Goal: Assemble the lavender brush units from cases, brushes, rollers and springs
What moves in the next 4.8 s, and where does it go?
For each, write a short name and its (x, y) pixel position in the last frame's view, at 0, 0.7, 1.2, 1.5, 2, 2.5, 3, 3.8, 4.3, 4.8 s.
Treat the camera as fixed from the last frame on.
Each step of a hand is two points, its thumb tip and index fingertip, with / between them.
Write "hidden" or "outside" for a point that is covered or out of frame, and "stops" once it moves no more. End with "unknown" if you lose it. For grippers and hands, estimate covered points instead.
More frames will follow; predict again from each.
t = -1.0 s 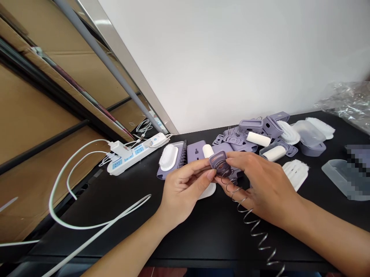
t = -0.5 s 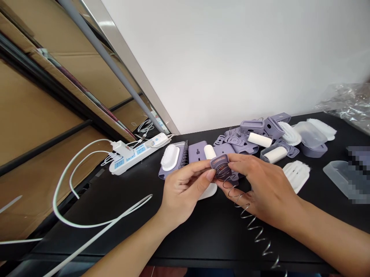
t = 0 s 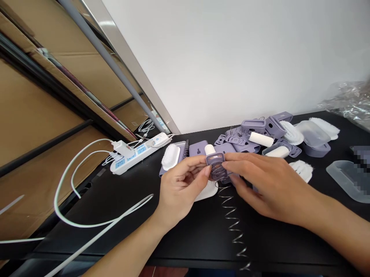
metal spring with lavender plate: (225, 191) (232, 195) (234, 196) (230, 195) (216, 193) (211, 199) stops
lavender end cap with oval hole: hidden (262, 194) (262, 194) (262, 194) (262, 194) (262, 194) (248, 183) (239, 139) (239, 140) (235, 142)
left hand: (213, 169)/(215, 161) (217, 179)/(224, 172) (220, 180)/(228, 174) (220, 175)/(228, 168) (205, 160)/(210, 152) (218, 178)/(224, 177) (215, 172)/(220, 177) (218, 173)/(221, 182) stops
right hand: (235, 177)/(224, 176) (234, 174)/(227, 173) (236, 177)/(231, 179) (233, 175)/(233, 178) (235, 148)/(245, 156) (237, 164)/(249, 176) (262, 168)/(270, 173) (248, 135)/(246, 123) (246, 138)/(246, 127) (244, 148)/(244, 133)

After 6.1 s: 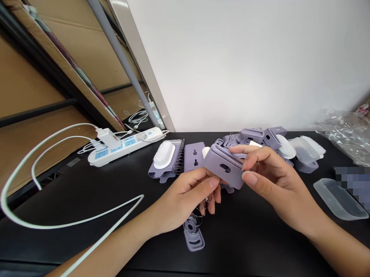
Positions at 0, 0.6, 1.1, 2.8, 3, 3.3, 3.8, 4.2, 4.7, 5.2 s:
metal spring with lavender plate: (195, 228) (191, 226) (188, 227) (208, 161) (199, 163) (197, 157) (190, 156) (192, 142) hidden hidden
lavender end cap with oval hole: (225, 165) (223, 165) (217, 169) (253, 139) (249, 148) (250, 151) (253, 148) (255, 146) (245, 154) (234, 158)
lavender case with attached white brush: (166, 158) (166, 158) (166, 158) (161, 154) (154, 141) (159, 133) (172, 139) (178, 139) (180, 140) (192, 149)
left hand: (222, 177)/(219, 195) (218, 174)/(220, 189) (217, 175)/(214, 193) (166, 144)/(164, 132) (152, 132)/(162, 127) (150, 123)/(157, 121) (162, 124)/(166, 127) (164, 124)/(170, 127) (166, 125)/(173, 128) (181, 134)/(182, 137)
right hand: (241, 174)/(248, 173) (230, 173)/(222, 156) (226, 177)/(219, 157) (258, 141)/(261, 130) (251, 149)/(253, 130) (251, 155)/(248, 134) (251, 157)/(258, 125) (252, 154)/(262, 124) (242, 165)/(250, 130) (235, 165)/(239, 137)

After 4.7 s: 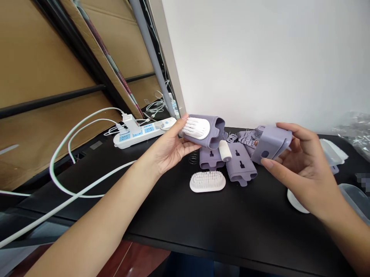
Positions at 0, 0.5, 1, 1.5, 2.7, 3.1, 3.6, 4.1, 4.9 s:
lavender end cap with oval hole: (272, 147) (257, 151) (259, 148) (256, 149) (261, 148) (261, 149) (266, 148) (278, 153) (272, 155)
lavender case with attached white brush: (202, 130) (216, 139) (218, 139) (217, 137) (217, 136) (217, 138) (217, 138) (216, 141) (219, 144)
left hand: (189, 114)/(193, 118) (205, 123)/(203, 128) (208, 126)/(200, 126) (208, 125)/(201, 125) (204, 127)/(201, 128) (206, 131)/(201, 119) (208, 136)/(197, 118) (208, 146)/(197, 118) (212, 147)/(204, 123)
right hand: (265, 158)/(278, 124) (257, 158)/(262, 132) (257, 156)/(265, 130) (254, 157)/(262, 131) (259, 156)/(265, 132) (261, 155)/(262, 131) (261, 155)/(263, 129) (261, 166)/(251, 142) (256, 171)/(242, 150)

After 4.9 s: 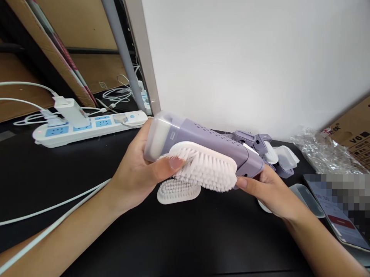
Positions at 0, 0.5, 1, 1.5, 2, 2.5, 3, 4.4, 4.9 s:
lavender end cap with oval hole: (249, 164) (251, 169) (252, 172) (251, 175) (239, 171) (116, 175) (137, 172) hidden hidden
lavender case with attached white brush: (197, 152) (197, 155) (201, 154) (202, 157) (194, 150) (127, 151) (142, 151) (140, 144) (140, 144)
ribbed lavender case: (188, 168) (188, 168) (188, 168) (188, 168) (188, 168) (188, 168) (188, 168) (187, 161) (187, 160)
left hand: (187, 156)/(180, 125) (188, 156)/(182, 130) (183, 154)/(184, 134) (185, 159)/(186, 131) (177, 137)/(171, 117) (141, 119)/(133, 122) (149, 129)/(145, 129) (190, 167)/(197, 161) (193, 178)/(189, 166)
right hand: (233, 181)/(220, 158) (239, 181)/(222, 154) (236, 178)/(225, 157) (238, 179)/(226, 158) (238, 171)/(223, 152) (233, 172)/(227, 159) (252, 151)/(247, 146) (210, 171)/(208, 156) (211, 171)/(202, 157)

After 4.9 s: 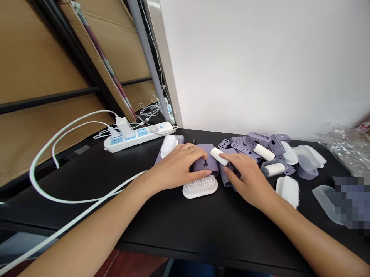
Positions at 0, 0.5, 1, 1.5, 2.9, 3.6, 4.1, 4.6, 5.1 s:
ribbed lavender case: (205, 158) (206, 154) (205, 154) (205, 149) (208, 146) (212, 150) stops
white roller: (219, 156) (238, 151) (237, 152) (236, 153) (247, 154) (244, 157) stops
left hand: (211, 174)/(207, 164) (209, 169)/(209, 161) (208, 170)/(211, 165) (204, 160)/(209, 152) (199, 145)/(196, 136) (202, 146)/(200, 137) stops
right hand: (226, 168)/(218, 156) (245, 155)/(240, 147) (244, 157)/(238, 148) (243, 157)/(237, 149) (246, 151)/(248, 145) (239, 155)/(244, 149) (239, 156)/(242, 148) stops

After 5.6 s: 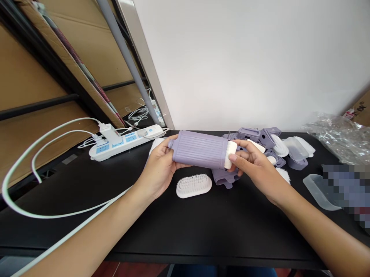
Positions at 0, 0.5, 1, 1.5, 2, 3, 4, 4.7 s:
ribbed lavender case: (199, 149) (199, 150) (199, 151) (198, 150) (200, 150) (180, 134) (184, 143) (190, 147)
white roller: (230, 155) (230, 155) (230, 156) (228, 156) (230, 155) (209, 132) (213, 145) (222, 150)
translucent plastic cap: hidden hidden hidden hidden hidden hidden (295, 148) (250, 148)
left hand: (189, 148)/(188, 136) (188, 147)/(184, 136) (188, 146)/(181, 133) (187, 148)/(184, 137) (188, 143)/(186, 132) (169, 137)/(167, 128) (179, 137)/(176, 133) (187, 139)/(180, 133)
right hand: (228, 152)/(228, 144) (228, 155)/(226, 142) (230, 157)/(226, 141) (228, 159)/(226, 138) (228, 157)/(221, 146) (203, 200)/(195, 184) (286, 138)/(295, 142) (255, 145)/(251, 134)

